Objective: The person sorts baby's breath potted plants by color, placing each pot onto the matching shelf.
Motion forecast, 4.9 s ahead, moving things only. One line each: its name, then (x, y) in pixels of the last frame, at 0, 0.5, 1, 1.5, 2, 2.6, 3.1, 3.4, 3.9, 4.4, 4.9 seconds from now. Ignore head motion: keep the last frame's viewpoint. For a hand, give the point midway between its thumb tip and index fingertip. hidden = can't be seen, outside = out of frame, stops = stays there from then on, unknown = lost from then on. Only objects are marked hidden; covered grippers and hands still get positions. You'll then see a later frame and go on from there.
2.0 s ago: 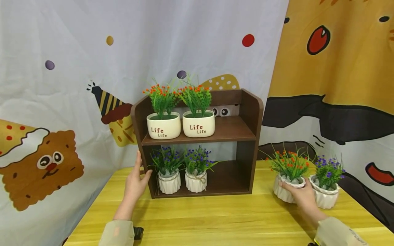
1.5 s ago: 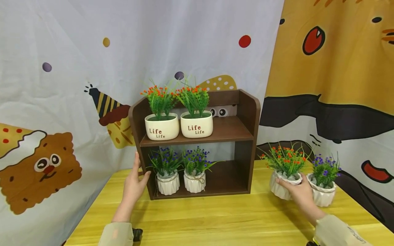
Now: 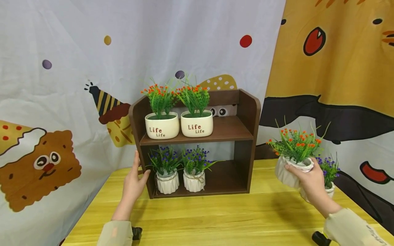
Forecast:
orange-flowered plant in white ribbed pot: (294, 161) (291, 158) (284, 152) (274, 148) (271, 143) (267, 133) (260, 125) (254, 121) (244, 117) (236, 115) (233, 113)
right hand: (295, 162) (291, 159) (284, 153) (275, 151) (272, 145) (266, 134) (260, 126) (253, 122) (242, 119) (236, 116) (234, 114)

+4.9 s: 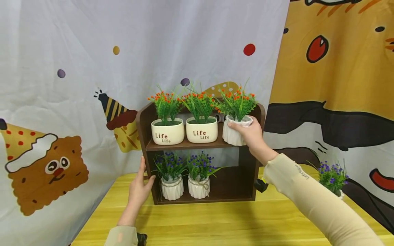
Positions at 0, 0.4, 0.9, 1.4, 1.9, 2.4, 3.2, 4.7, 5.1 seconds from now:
right hand: (238, 120) (237, 118) (236, 116) (238, 115) (249, 124) (287, 143) (381, 159) (335, 186) (331, 187)

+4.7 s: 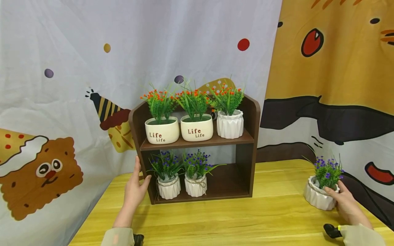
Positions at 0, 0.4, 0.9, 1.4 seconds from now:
right hand: (331, 180) (327, 182) (325, 183) (322, 182)

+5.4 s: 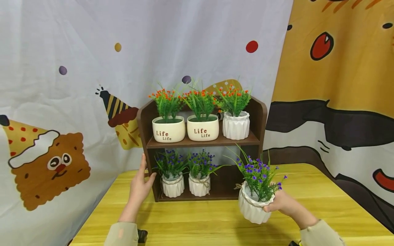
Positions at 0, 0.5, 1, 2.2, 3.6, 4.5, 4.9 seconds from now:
purple-flowered plant in white ribbed pot: hidden hidden (244, 189) (233, 179) (231, 176) stops

